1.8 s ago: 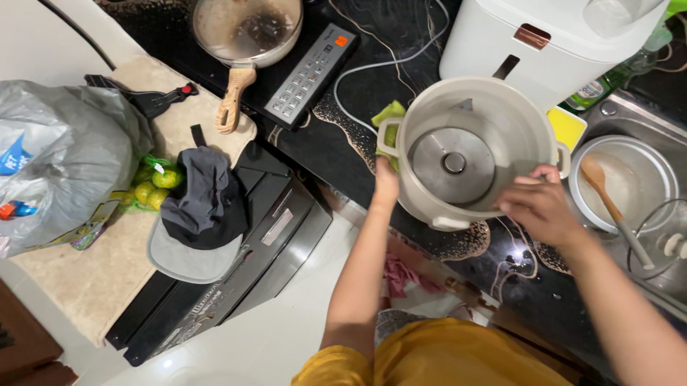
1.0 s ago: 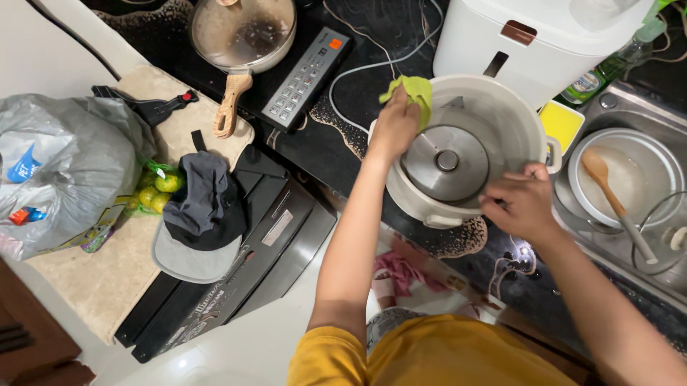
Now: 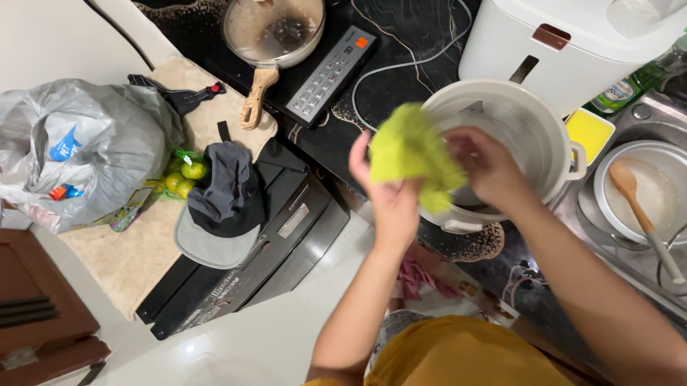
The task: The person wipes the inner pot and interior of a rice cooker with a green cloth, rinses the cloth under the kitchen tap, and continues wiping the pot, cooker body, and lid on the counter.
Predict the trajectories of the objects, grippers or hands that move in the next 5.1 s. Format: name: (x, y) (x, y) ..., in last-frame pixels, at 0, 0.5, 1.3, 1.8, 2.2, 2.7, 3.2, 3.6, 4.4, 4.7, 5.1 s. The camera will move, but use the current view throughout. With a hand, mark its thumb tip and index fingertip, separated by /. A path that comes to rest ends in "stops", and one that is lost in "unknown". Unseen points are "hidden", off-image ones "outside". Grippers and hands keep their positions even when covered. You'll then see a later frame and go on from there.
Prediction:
green cleaning cloth: (411, 153) (500, 101) (398, 83) (381, 97) (412, 1) outside outside outside outside (443, 8) (385, 91)
grey power cord: (378, 71) (378, 71) (370, 69) (370, 60) (402, 77) (407, 31) (409, 53) (409, 30) (401, 100) (349, 125) (354, 170)
left hand: (417, 175)/(371, 140) (355, 117)/(350, 111) (370, 83)/(380, 73) (394, 148)/(392, 140) (395, 137)/(397, 137) (415, 34)/(407, 23) (370, 126)/(371, 122) (417, 46)/(405, 28) (361, 167)/(362, 169) (386, 159)/(390, 139) (355, 73)/(340, 60)
right hand: (452, 147)/(446, 136) (533, 82)/(491, 73) (397, 91)/(394, 91) (378, 97)/(374, 98) outside outside unknown

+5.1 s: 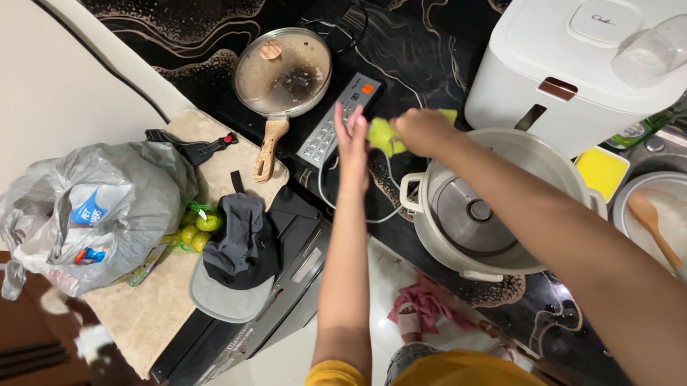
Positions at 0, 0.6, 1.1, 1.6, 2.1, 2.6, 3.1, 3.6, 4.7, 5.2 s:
green cleaning cloth: (391, 135) (487, 114) (513, 166) (630, 231) outside outside outside outside outside outside
grey power cord: (365, 214) (368, 176) (380, 154) stops
left hand: (361, 123)/(345, 110) (357, 185)/(356, 181) (392, 192)/(384, 174) (582, 252)/(564, 214) outside outside outside outside outside outside
right hand: (395, 139)/(398, 132) (518, 95)/(474, 82) (550, 136)/(509, 132) (683, 214)/(626, 192) outside outside outside outside outside outside

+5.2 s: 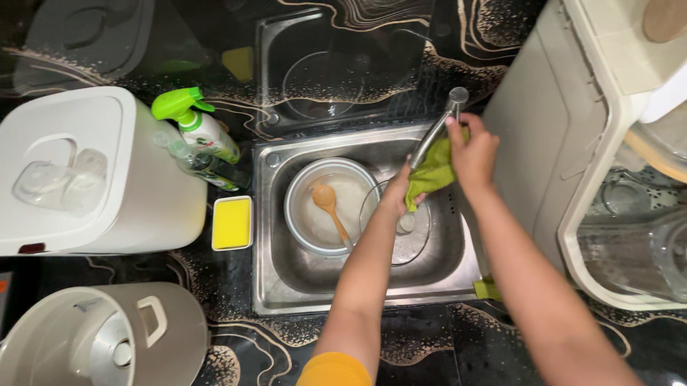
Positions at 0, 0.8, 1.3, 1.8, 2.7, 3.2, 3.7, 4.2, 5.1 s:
green cleaning cloth: (433, 172) (396, 180) (403, 202) (398, 192) (402, 215) (395, 186) (407, 210) (395, 199) (396, 191)
left hand: (409, 163)/(419, 171) (366, 168)/(374, 158) (401, 176)/(412, 180) (386, 173)/(392, 174) (404, 182)/(411, 188) (395, 176)/(404, 184) (414, 182)/(417, 188) (386, 169)/(395, 178) (381, 178)/(391, 183)
right hand: (452, 119)/(459, 120) (423, 162)/(417, 163) (394, 166)/(400, 178) (419, 181)/(412, 181) (399, 179)/(400, 188) (386, 192)/(388, 198) (410, 178)/(409, 186) (398, 180)/(395, 187) (409, 165)/(406, 161)

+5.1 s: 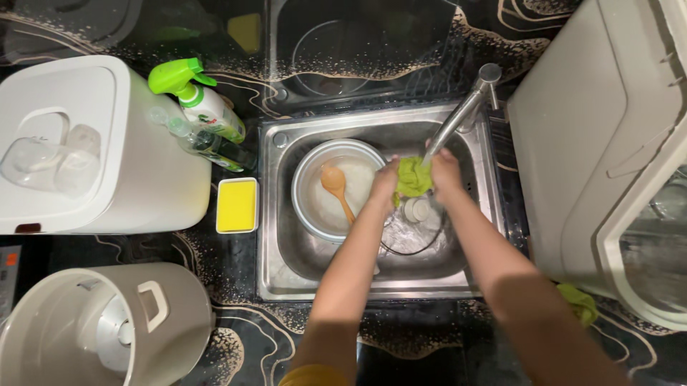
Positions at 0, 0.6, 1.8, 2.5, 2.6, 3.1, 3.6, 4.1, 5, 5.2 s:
green cleaning cloth: (412, 178) (442, 164) hidden (413, 180) (416, 181) (391, 202) hidden hidden (370, 209) (379, 212)
left hand: (396, 163)/(407, 169) (420, 168)/(418, 141) (417, 147)/(424, 159) (411, 168)/(422, 161) (409, 170)/(421, 162) (399, 170)/(405, 170) (376, 140)/(381, 177) (368, 113)/(382, 141) (361, 197)/(357, 172) (363, 205)/(357, 178)
right hand: (427, 150)/(425, 146) (462, 155)/(467, 141) (477, 132)/(491, 106) (415, 201)/(421, 160) (411, 207)/(408, 173) (376, 219)/(371, 211) (367, 203)/(369, 195) (364, 171)/(370, 164) (393, 230)/(402, 200) (389, 227)/(389, 206)

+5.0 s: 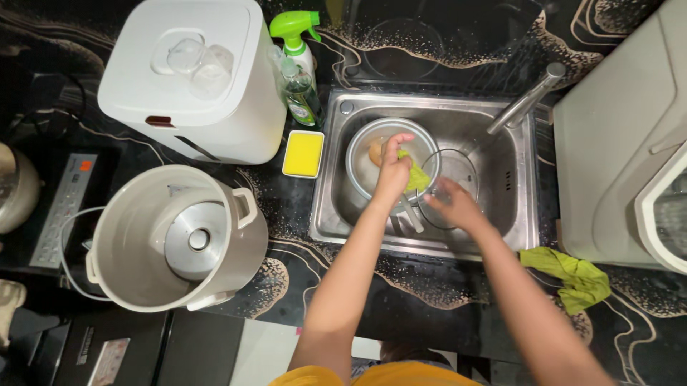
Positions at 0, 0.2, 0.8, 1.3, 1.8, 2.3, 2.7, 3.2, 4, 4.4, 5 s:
green cleaning cloth: (414, 175) (421, 179) (435, 182) (387, 228) (359, 215) (361, 256) (309, 256) (193, 215) (252, 205) (196, 194) (243, 248)
left hand: (408, 163)/(410, 139) (410, 169)/(410, 144) (424, 198)/(416, 190) (392, 199)/(406, 200) (380, 243)/(374, 217) (362, 243)/(365, 223) (288, 231)/(279, 211) (114, 240)/(90, 231) (129, 243)/(98, 228) (133, 244)/(100, 227) (140, 256)/(99, 228)
right hand: (426, 202)/(438, 178) (426, 195)/(428, 178) (454, 157)/(450, 165) (388, 191)/(364, 198) (384, 221)/(372, 219) (378, 228)/(365, 215) (319, 229)/(314, 210) (181, 188)/(182, 191) (261, 238)/(274, 227) (224, 212)/(230, 202) (241, 261)/(252, 261)

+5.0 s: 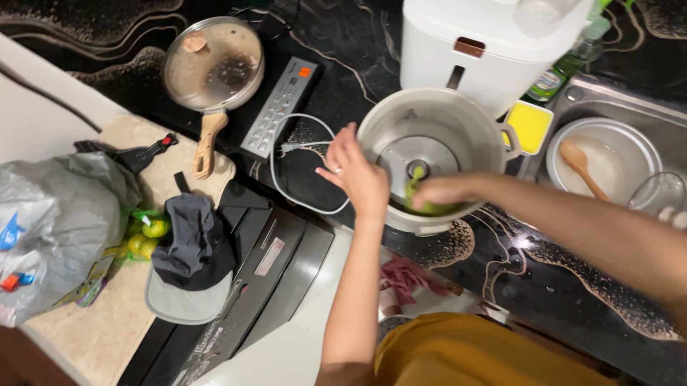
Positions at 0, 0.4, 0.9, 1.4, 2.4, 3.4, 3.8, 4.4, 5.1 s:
green cleaning cloth: (423, 195) (423, 164) (435, 142) (461, 169) (452, 187) (463, 159) (479, 161) (500, 152) (624, 137)
left hand: (368, 167)/(352, 127) (367, 166)/(347, 131) (366, 163)/(354, 129) (368, 164)/(355, 127) (368, 162)/(357, 124) (394, 151)/(389, 129) (423, 174)/(423, 149) (431, 161)/(428, 142) (381, 138)/(351, 123)
right hand: (421, 206)/(424, 210) (440, 130)/(426, 137) (449, 147)/(448, 142) (480, 174)/(481, 175) (458, 214)/(464, 211) (498, 115)/(466, 129) (527, 115)/(489, 125) (560, 116)/(517, 125) (599, 132)/(603, 105)

